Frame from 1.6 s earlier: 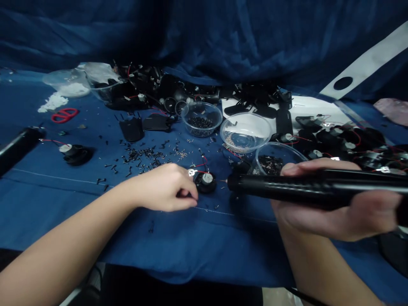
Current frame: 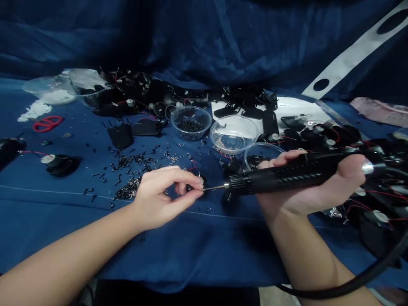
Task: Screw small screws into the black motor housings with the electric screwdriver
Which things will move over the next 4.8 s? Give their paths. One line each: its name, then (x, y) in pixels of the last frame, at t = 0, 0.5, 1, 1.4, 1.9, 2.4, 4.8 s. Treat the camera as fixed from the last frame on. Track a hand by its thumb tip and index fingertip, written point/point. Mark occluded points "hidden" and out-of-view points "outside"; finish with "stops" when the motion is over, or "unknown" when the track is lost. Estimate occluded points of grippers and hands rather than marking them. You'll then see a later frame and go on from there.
black electric screwdriver: (296, 176) (293, 177) (294, 177) (289, 174) (295, 171) (297, 170) (326, 166)
tiny screw: (203, 190) (202, 188) (202, 185) (204, 184) (209, 175) (210, 173) hidden
left hand: (200, 190)/(202, 186) (199, 188)/(201, 187) (197, 184)/(200, 184) (187, 182)/(191, 175) (185, 167)/(187, 166) (174, 197)/(174, 193) (165, 219)/(176, 234)
right hand: (405, 167)/(292, 158) (407, 170)/(290, 159) (400, 175)/(293, 161) (357, 156)/(295, 158) (364, 158)/(308, 153) (367, 155)/(311, 152) outside/(343, 149)

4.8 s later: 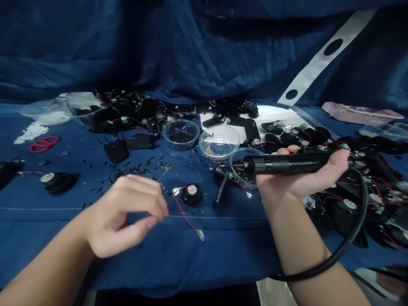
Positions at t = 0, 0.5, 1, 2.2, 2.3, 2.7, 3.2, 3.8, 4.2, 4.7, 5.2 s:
black electric screwdriver: (293, 164) (290, 165) (287, 166) (285, 165) (284, 165) (283, 165) (285, 165) (293, 167) (289, 168) stops
round black motor housing with red wire: (192, 194) (192, 194) (192, 194) (195, 192) (195, 191) (196, 189) (195, 188) (194, 186) stops
tiny screw: hidden hidden hidden (209, 174) (209, 174) (205, 173) (207, 171) (206, 188) (206, 193) (205, 193) (202, 194)
left hand: (159, 221)/(170, 232) (170, 196)/(177, 187) (172, 197)/(178, 199) (190, 199)/(195, 201) (191, 198)/(194, 199) (193, 196)/(196, 196) (195, 195)/(197, 196) (195, 194)/(195, 195) (196, 190)/(195, 193) (196, 191)/(193, 193) (196, 194)/(193, 192)

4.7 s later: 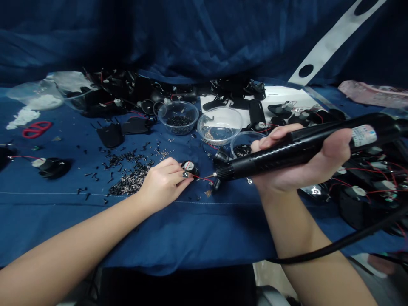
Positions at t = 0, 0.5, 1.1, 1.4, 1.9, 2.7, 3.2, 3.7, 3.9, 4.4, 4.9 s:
black electric screwdriver: (298, 150) (297, 150) (287, 152) (286, 154) (281, 159) (273, 165) (273, 165) (279, 163) (280, 163) (279, 162) (288, 159)
right hand: (353, 125)/(277, 137) (342, 127)/(275, 139) (319, 128)/(261, 142) (317, 131)/(257, 144) (301, 142)/(251, 148) (287, 152)/(243, 150) (289, 153)/(243, 150) (305, 153)/(249, 148) (307, 151)/(250, 149) (304, 150)/(249, 148) (317, 144)/(258, 144)

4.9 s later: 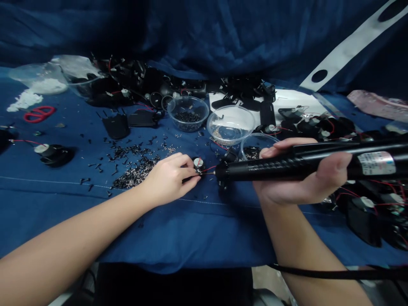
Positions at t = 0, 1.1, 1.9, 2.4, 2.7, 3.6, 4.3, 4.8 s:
black electric screwdriver: (312, 165) (327, 165) (323, 166) (312, 168) (302, 171) (291, 159) (231, 116) (292, 98)
right hand: (348, 151)/(279, 147) (376, 149)/(291, 146) (355, 151)/(281, 150) (331, 154)/(272, 149) (310, 162)/(264, 153) (271, 146)/(249, 143) (193, 137)/(202, 126) (274, 96)/(255, 98)

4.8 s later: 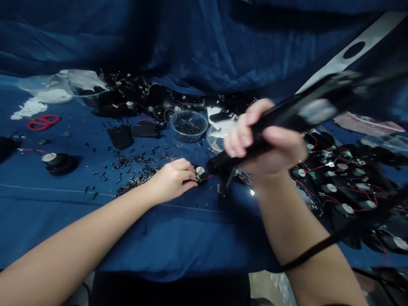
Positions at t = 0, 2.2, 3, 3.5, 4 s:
black electric screwdriver: (277, 128) (274, 179) (269, 175) hidden hidden
flat glossy black plastic plate: hidden hidden (170, 185) (183, 192) (183, 192)
left hand: (198, 180)/(198, 181) (122, 108)/(119, 107) (170, 176)/(175, 174) (150, 191)/(158, 198) (158, 183)/(159, 189)
right hand: (264, 127)/(250, 123) (242, 164)/(246, 148) (253, 167)/(251, 150) unknown

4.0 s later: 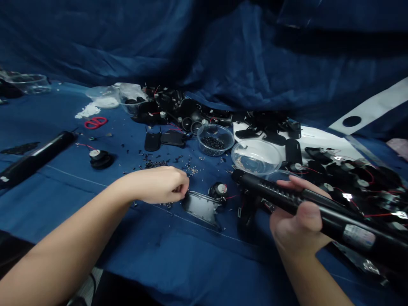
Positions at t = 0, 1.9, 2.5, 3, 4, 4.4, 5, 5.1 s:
black electric screwdriver: hidden (291, 198) (290, 198) (301, 200) (321, 192) (319, 191) (314, 192) (313, 192)
round black motor housing with red wire: (219, 191) (219, 191) (219, 191) (219, 191) (219, 191) (219, 191) (221, 202) (221, 207)
flat glossy black plastic plate: (203, 208) (203, 208) (203, 208) (203, 208) (193, 209) (202, 187) (204, 198) (204, 202)
tiny screw: hidden (215, 175) (215, 175) (219, 180) (237, 164) (236, 166) (232, 166) (230, 165)
left hand: (178, 193)/(178, 199) (212, 175)/(206, 172) (213, 176)/(207, 171) (209, 183)/(223, 182) (186, 226)/(209, 204) (198, 196)/(214, 185) (204, 210)/(220, 202) (202, 212)/(219, 207)

